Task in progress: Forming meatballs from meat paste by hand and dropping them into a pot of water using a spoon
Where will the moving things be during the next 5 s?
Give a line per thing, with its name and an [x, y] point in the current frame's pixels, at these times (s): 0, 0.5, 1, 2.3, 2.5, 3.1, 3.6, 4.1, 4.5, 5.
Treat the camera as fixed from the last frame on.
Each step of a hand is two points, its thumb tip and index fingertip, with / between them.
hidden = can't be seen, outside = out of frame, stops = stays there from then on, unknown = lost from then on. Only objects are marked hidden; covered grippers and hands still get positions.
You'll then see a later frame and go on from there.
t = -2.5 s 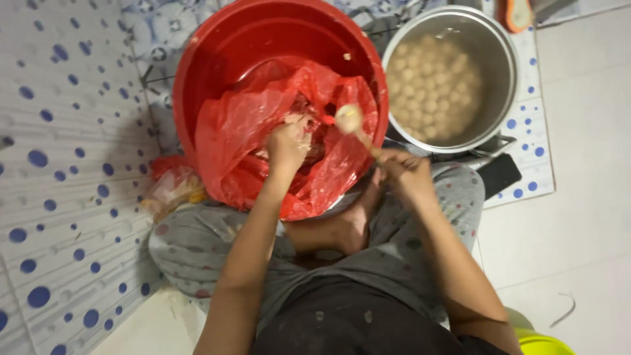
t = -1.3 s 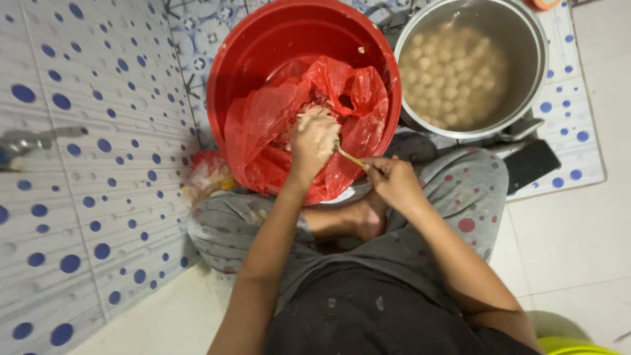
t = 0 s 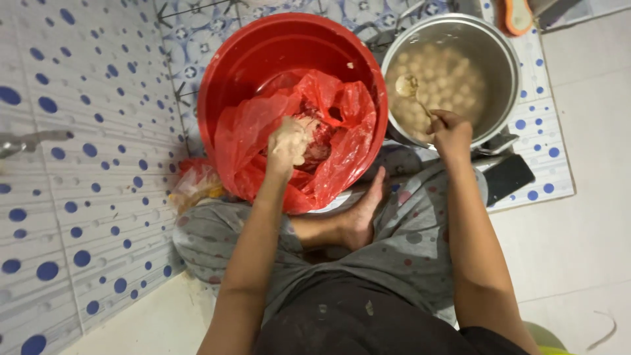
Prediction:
gold metal spoon: [415, 99] [397, 109] [391, 108] [345, 146] [404, 119] [358, 148] [343, 174] [392, 127] [394, 126] [565, 126]
handful of meat paste: [295, 136] [305, 141] [300, 144] [310, 135] [308, 141] [312, 140] [307, 146] [311, 146] [312, 149] [307, 144]
pale meatball: hidden [294, 132] [292, 135] [332, 133] [394, 104] hidden hidden hidden hidden hidden
left hand: [306, 129]/[300, 132] [320, 136]/[312, 133] [316, 136]/[307, 137] [319, 148]/[316, 141] [316, 143]/[313, 142] [317, 120]/[316, 130] [321, 140]/[318, 138] [325, 146]/[315, 155] [334, 147]/[326, 146] [324, 134]/[319, 128]
right hand: [435, 118]/[431, 113] [421, 134]/[417, 126] [415, 136]/[410, 126] [371, 165]/[365, 165] [423, 138]/[421, 143] [382, 162]/[376, 161] [371, 181]/[366, 179] [405, 152]/[401, 148] [406, 151]/[402, 146] [537, 162]/[518, 165]

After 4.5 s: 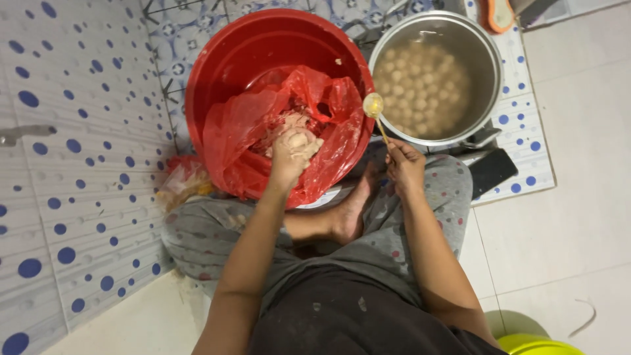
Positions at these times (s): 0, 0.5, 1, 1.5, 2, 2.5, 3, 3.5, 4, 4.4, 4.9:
gold metal spoon: [379, 118] [540, 116] [509, 170] [545, 158] [383, 150] [378, 148] [341, 124] [315, 138] [395, 124] [439, 77] [334, 173]
handful of meat paste: [299, 142] [293, 136] [288, 149] [296, 150] [294, 143] [287, 143] [300, 139] [302, 137] [303, 142] [301, 141] [309, 148]
pale meatball: hidden hidden hidden hidden hidden hidden hidden [296, 130] [383, 108] hidden hidden
left hand: [320, 140]/[313, 138] [310, 126]/[305, 120] [288, 147]/[287, 142] [292, 137]/[299, 148] [298, 146]/[287, 149] [297, 134]/[290, 148] [319, 134]/[311, 123] [314, 133]/[312, 133] [313, 145]/[310, 143] [310, 138]/[306, 145] [322, 141]/[325, 129]
right hand: [391, 144]/[387, 138] [515, 152]/[497, 155] [494, 186]/[492, 191] [516, 180]/[506, 182] [387, 179]/[384, 179] [383, 178]/[379, 179] [367, 154]/[362, 147] [343, 162]/[337, 153] [415, 143]/[413, 146] [447, 99]/[446, 93] [359, 180]/[354, 179]

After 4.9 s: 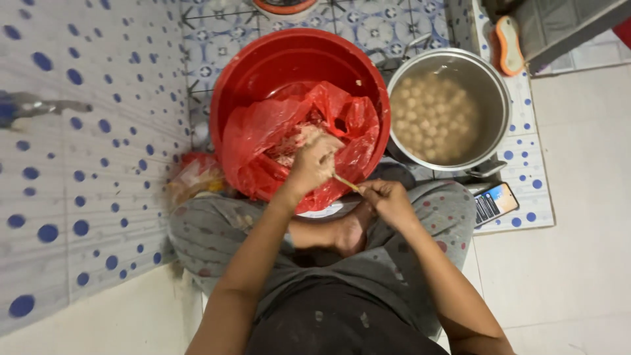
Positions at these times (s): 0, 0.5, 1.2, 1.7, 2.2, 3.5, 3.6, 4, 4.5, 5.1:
gold metal spoon: [340, 179] [315, 182] [403, 132] [411, 132] [413, 132] [322, 130] [316, 132] [323, 152] [446, 120] [441, 115]
handful of meat paste: [320, 151] [294, 152] [282, 146] [285, 139] [294, 140] [297, 140] [300, 144] [305, 148] [304, 160] [295, 149]
pale meatball: hidden hidden hidden hidden hidden hidden [298, 139] [309, 144] [438, 109] hidden
left hand: [333, 146]/[338, 136] [284, 130]/[291, 149] [303, 140]/[293, 135] [300, 128]/[295, 125] [312, 135]/[310, 131] [317, 137]/[311, 132] [321, 140]/[312, 134] [313, 157]/[313, 145] [310, 165]/[309, 161] [307, 148]/[297, 139]
right hand: [363, 188]/[358, 187] [344, 204]/[335, 193] [418, 157]/[415, 155] [421, 156]/[420, 152] [422, 156]/[421, 151] [348, 157]/[340, 147] [346, 159]/[339, 149] [342, 171]/[337, 169] [456, 140]/[454, 138] [450, 139]/[450, 137]

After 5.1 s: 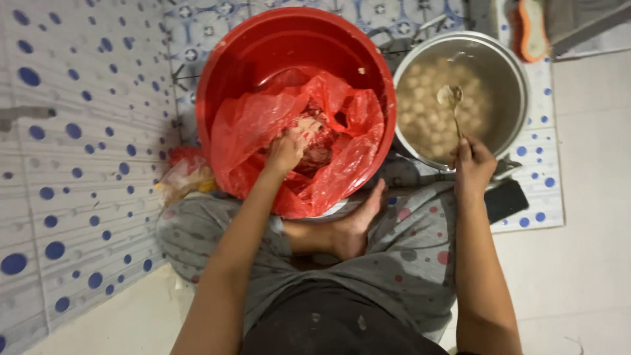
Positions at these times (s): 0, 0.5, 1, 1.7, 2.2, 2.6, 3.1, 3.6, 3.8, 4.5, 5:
gold metal spoon: [455, 109] [456, 105] [455, 108] [452, 105] [451, 101] [450, 100] [454, 102] [464, 116] [453, 123] [454, 123] [444, 119]
handful of meat paste: [293, 144] [294, 138] [294, 141] [284, 125] [294, 122] [295, 127] [295, 121] [290, 141] [300, 151] [305, 150] [295, 145]
left hand: [305, 143]/[294, 133] [296, 141]/[296, 131] [298, 146]/[301, 140] [281, 125]/[276, 116] [305, 131]/[301, 116] [309, 128]/[306, 124] [295, 103]/[299, 105] [304, 144]/[296, 133] [316, 151]/[308, 146] [315, 159]/[309, 144] [290, 122]/[293, 129]
right hand: [463, 138]/[462, 134] [462, 136]/[461, 132] [462, 135]/[460, 131] [459, 131]/[457, 127] [459, 128]/[457, 124] [457, 127]/[455, 122] [460, 128]/[458, 124] [464, 148]/[464, 144] [457, 152]/[457, 148] [457, 149]/[456, 142] [449, 150]/[450, 146]

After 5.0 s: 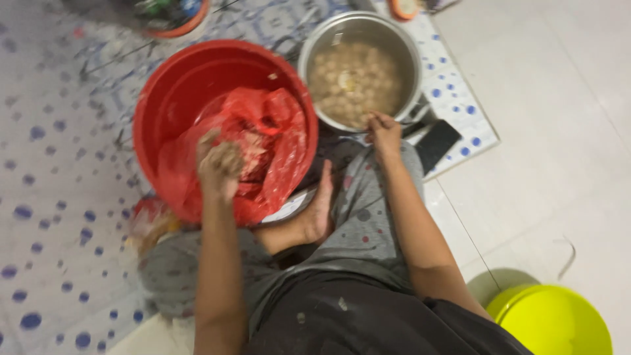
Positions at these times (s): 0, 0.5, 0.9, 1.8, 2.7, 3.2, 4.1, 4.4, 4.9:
gold metal spoon: [355, 93] [358, 92] [359, 93] [359, 94] [282, 91] [230, 113] [254, 155] [338, 98] [393, 89]
handful of meat paste: [224, 158] [243, 163] [231, 164] [221, 162] [217, 155] [208, 154] [242, 155] [249, 158] [242, 157]
pale meatball: hidden hidden [225, 159] [211, 154] hidden hidden [239, 152] [324, 89] hidden
left hand: [212, 139]/[216, 144] [259, 153]/[249, 153] [243, 154]/[237, 151] [237, 151]/[231, 154] [234, 144]/[227, 137] [215, 135]/[218, 141] [252, 156]/[249, 147] [255, 156]/[257, 155] [250, 151]/[248, 153]
right hand: [370, 117]/[370, 113] [372, 116]/[372, 111] [372, 115]/[370, 110] [372, 116]/[370, 110] [315, 116]/[308, 108] [269, 131]/[257, 124] [287, 162]/[281, 161] [360, 113]/[360, 120] [410, 93]/[409, 94]

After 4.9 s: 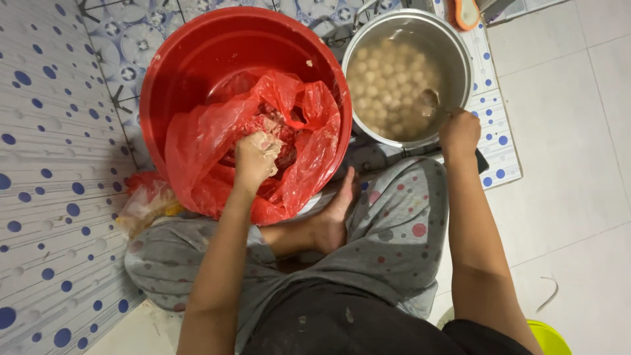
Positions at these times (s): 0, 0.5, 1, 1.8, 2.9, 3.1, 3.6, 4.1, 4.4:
gold metal spoon: [436, 105] [317, 154] [301, 168] [354, 134] [354, 130] [354, 129] [354, 129] [319, 128] [273, 149]
left hand: [272, 143]/[270, 146] [274, 136]/[264, 139] [270, 138]/[263, 136] [285, 143]/[279, 142] [289, 142]/[282, 134] [281, 155]/[276, 154] [277, 153]/[271, 153] [285, 152]/[274, 138] [277, 156]/[280, 150]
right hand: [453, 113]/[450, 113] [345, 166]/[340, 162] [331, 177]/[325, 174] [371, 160]/[367, 154] [372, 156]/[367, 151] [373, 156]/[369, 150] [373, 156]/[369, 150] [350, 159]/[342, 151] [316, 178]/[302, 168]

